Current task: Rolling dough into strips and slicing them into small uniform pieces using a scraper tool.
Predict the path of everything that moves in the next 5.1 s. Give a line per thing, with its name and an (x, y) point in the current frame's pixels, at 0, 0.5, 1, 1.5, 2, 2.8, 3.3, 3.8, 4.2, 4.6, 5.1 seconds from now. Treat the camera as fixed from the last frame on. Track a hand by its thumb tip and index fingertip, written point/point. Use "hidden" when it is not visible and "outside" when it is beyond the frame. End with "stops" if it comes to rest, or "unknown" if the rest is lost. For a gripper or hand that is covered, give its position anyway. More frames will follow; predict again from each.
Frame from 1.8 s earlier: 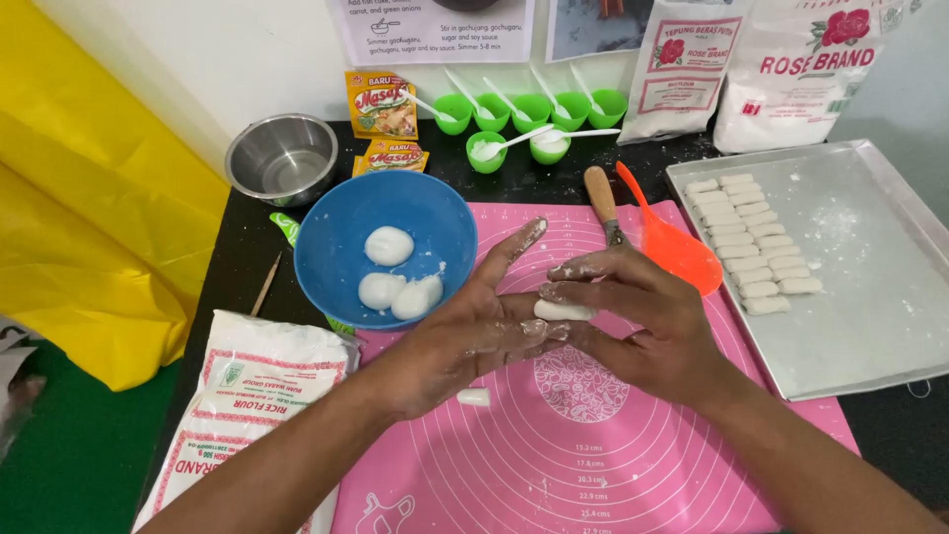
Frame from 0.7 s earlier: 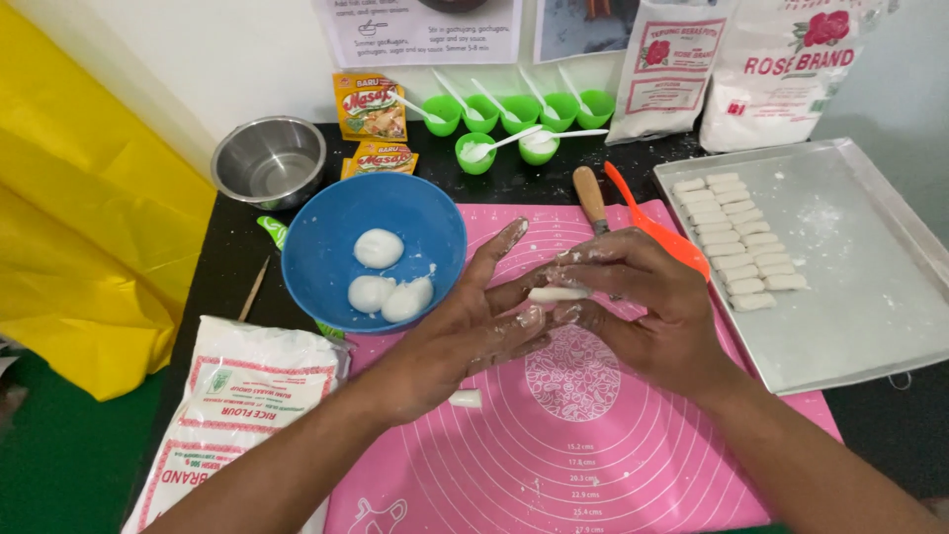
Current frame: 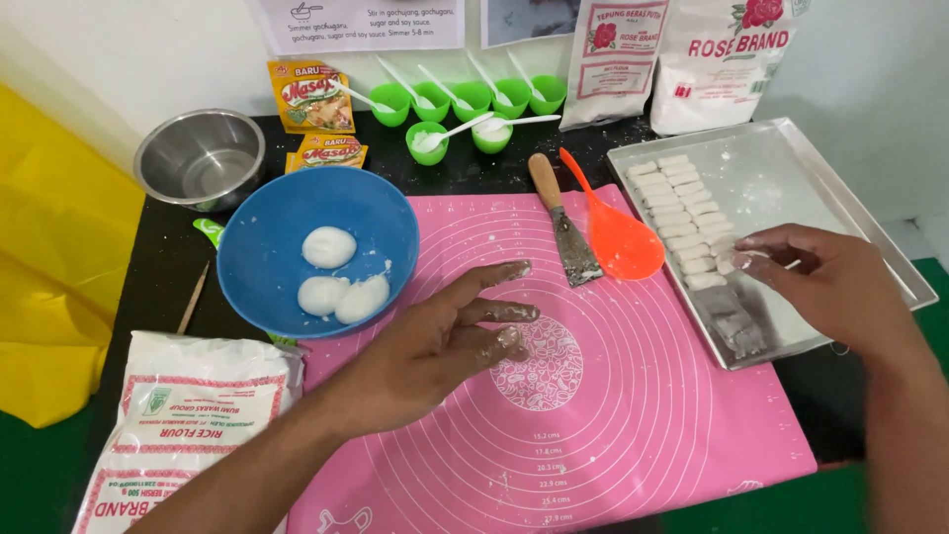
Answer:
short white dough stick: (737, 254) (738, 267) (736, 269) (737, 271) (741, 271) (741, 272) (732, 274) stops
small white dough scrap: (424, 400) (424, 400) (424, 400) (424, 400) (424, 400) (424, 400) (424, 400) hidden hidden hidden (403, 424)
metal scraper with wooden handle: (559, 218) (559, 218) (559, 218) (559, 218) (559, 218) (559, 218) (559, 218) (536, 214) (459, 224) (386, 237) (397, 327)
left hand: (504, 344)/(526, 267) (504, 339)/(532, 289) (500, 343)/(534, 299) (503, 341)/(537, 305) (504, 343)/(538, 307) (503, 341)/(537, 306) (489, 326)/(522, 278) (480, 317)/(496, 313) (450, 307)/(469, 283) (440, 297)/(459, 276) (437, 293)/(459, 274)
right hand: (743, 261)/(740, 251) (751, 265)/(749, 254) (745, 271)/(747, 257) (747, 271)/(762, 266) (757, 268)/(757, 254) (767, 271)/(758, 261) (753, 259)/(745, 240) (551, 239)/(570, 219) (508, 246)/(487, 197) (436, 312)/(437, 300) (424, 360)/(438, 359)

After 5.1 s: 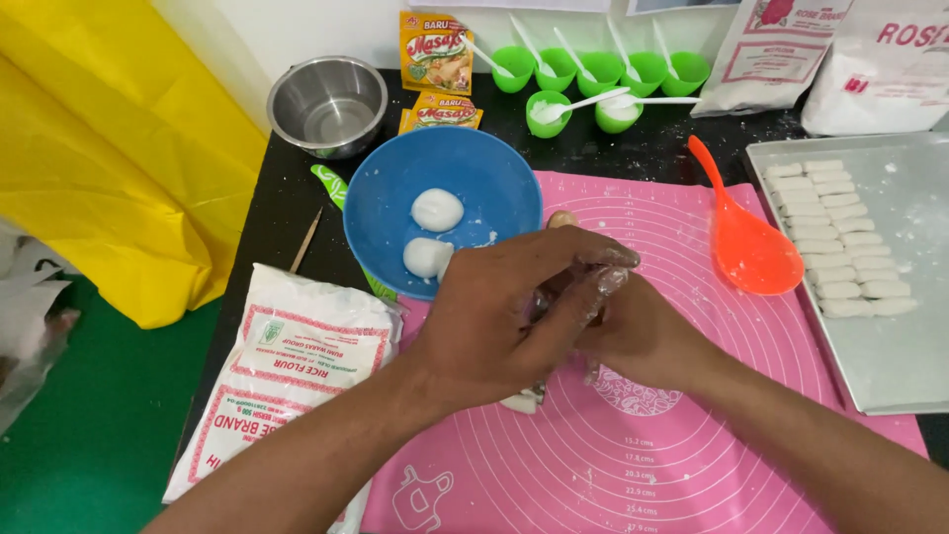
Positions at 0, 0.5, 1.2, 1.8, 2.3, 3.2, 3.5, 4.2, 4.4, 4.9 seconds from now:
small white dough scrap: (519, 402) (560, 500) (620, 367) (622, 284) (612, 259) (614, 247) (619, 245) (647, 250) stops
metal scraper with wooden handle: (546, 304) (546, 406) (638, 259) (728, 181) (721, 286) (709, 327) (716, 327) (685, 168) (654, 214) (659, 244)
left hand: (597, 276)/(623, 259) (588, 265)/(612, 237) (629, 310)/(649, 249) (608, 280)/(635, 295) (601, 270)/(632, 276) (602, 267)/(640, 261) (604, 263)/(645, 263) (605, 274)/(654, 245) (597, 268)/(640, 243) (611, 273)/(649, 244)
right hand: (534, 340)/(548, 341) (553, 420)/(557, 410) (629, 289)/(602, 261) (677, 221)/(694, 165) (681, 280)/(698, 275) (676, 310)/(683, 289) (677, 308)/(682, 284) (673, 197)/(661, 149) (665, 230)/(641, 197) (678, 239)/(662, 223)

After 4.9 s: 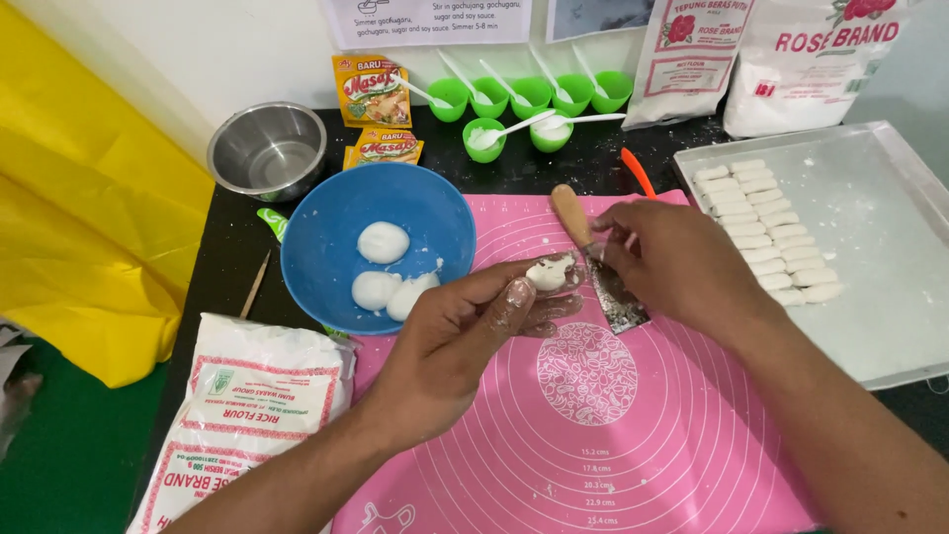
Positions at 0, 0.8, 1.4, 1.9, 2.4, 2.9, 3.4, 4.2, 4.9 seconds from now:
small white dough scrap: (549, 273) (544, 277) (495, 265) hidden hidden hidden hidden hidden hidden
blue plastic bowl: (378, 249) (378, 249) (378, 249) (369, 254) (379, 251) (395, 258) (407, 269) stops
white dough ball: (375, 291) (375, 291) (375, 291) (375, 291) (375, 291) (376, 291) (382, 290) (393, 288) (398, 285)
left hand: (527, 293)/(567, 260) (528, 297)/(557, 256) (391, 209)/(390, 233) (350, 240)/(351, 224) (321, 241)/(335, 202) (321, 224)/(348, 190) (330, 233)/(369, 188) (338, 235)/(376, 192) (353, 233)/(367, 180)
right hand: (613, 248)/(599, 233) (555, 280)/(552, 266) (506, 272)/(501, 262) (402, 301)/(392, 309) (374, 249)/(367, 243) (385, 282)/(377, 280) (371, 300)/(377, 294) (382, 312)/(377, 273) (391, 311)/(381, 272)

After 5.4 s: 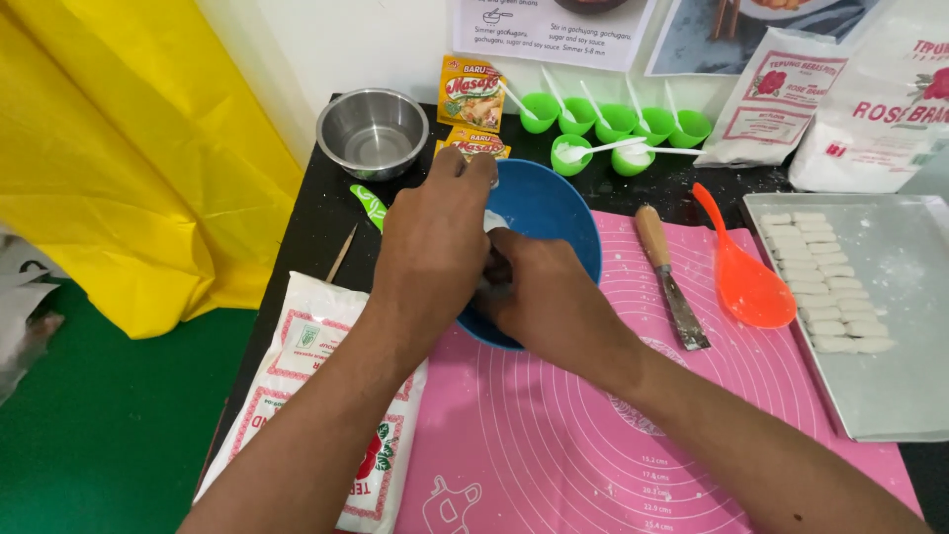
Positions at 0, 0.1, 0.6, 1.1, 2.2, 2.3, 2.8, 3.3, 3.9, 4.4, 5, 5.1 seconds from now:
blue plastic bowl: (510, 254) (510, 254) (510, 256) (513, 260) (519, 270) (519, 271) (516, 270) (509, 256) (533, 252) stops
white dough ball: hidden hidden hidden hidden (507, 265) (503, 268) (554, 263) (614, 257) (667, 289) (667, 350) hidden hidden
left hand: (461, 224)/(490, 179) (461, 222)/(491, 177) (466, 218)/(493, 180) (459, 219)/(493, 183) (478, 214)/(504, 192) (479, 213)/(502, 192) (472, 206)/(498, 189) (529, 183)/(521, 168) (623, 235)/(710, 287) (680, 299)/(701, 336) (658, 314)/(691, 332) (650, 305)/(684, 328)
right hand: (474, 295)/(482, 274) (473, 296)/(485, 275) (471, 304)/(479, 284) (488, 295)/(467, 266) (474, 278)/(468, 260) (484, 284)/(483, 268) (475, 308)/(481, 295) (636, 274)/(620, 218) (699, 305)/(694, 289) (756, 322)/(736, 272) (639, 485)/(583, 378) (661, 398)/(657, 267)

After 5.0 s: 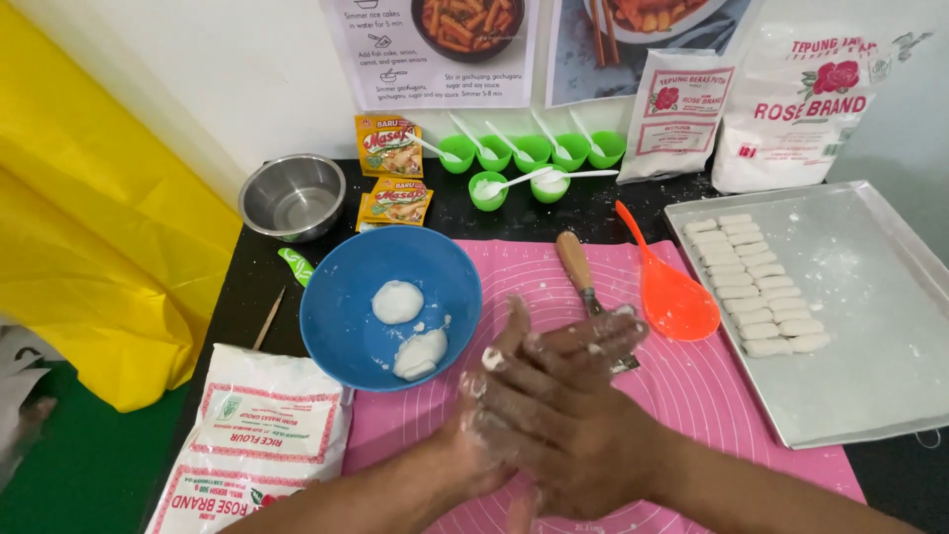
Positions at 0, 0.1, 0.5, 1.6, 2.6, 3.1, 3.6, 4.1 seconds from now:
left hand: (556, 350)/(593, 364) (547, 342)/(583, 362) (540, 339)/(610, 345) (591, 428)/(600, 398) (541, 314)/(644, 349) (545, 342)/(594, 338) (606, 380)/(647, 344) (569, 349)/(630, 343)
right hand: outside/(466, 433) (534, 448)/(518, 313) (538, 459)/(506, 338) (558, 460)/(540, 310) outside/(469, 483) (555, 428)/(521, 319) (551, 494)/(504, 384) (549, 531)/(501, 417)

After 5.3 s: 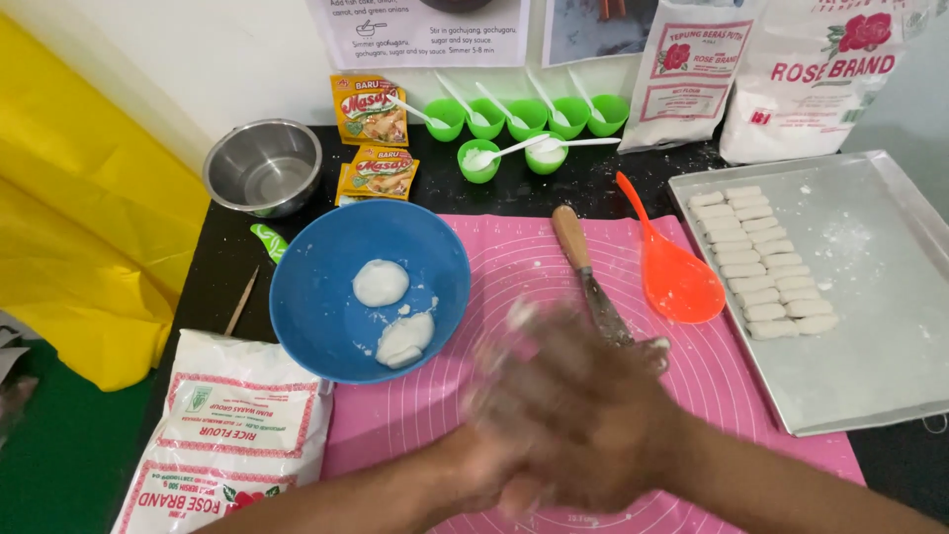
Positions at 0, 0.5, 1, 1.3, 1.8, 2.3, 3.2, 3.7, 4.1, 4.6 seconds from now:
left hand: (543, 313)/(626, 322) (505, 288)/(617, 295) (502, 311)/(591, 289) (536, 309)/(639, 339) (493, 289)/(619, 356) (465, 267)/(598, 304) (561, 341)/(609, 307) (501, 283)/(596, 302) (587, 353)/(615, 321) (565, 359)/(578, 294)
right hand: (514, 463)/(478, 380) (512, 477)/(469, 387) (525, 428)/(498, 329) (604, 334)/(573, 225) (552, 399)/(534, 272) (554, 409)/(522, 309) (531, 466)/(496, 347) outside/(443, 435) outside/(436, 449) (580, 283)/(587, 219)

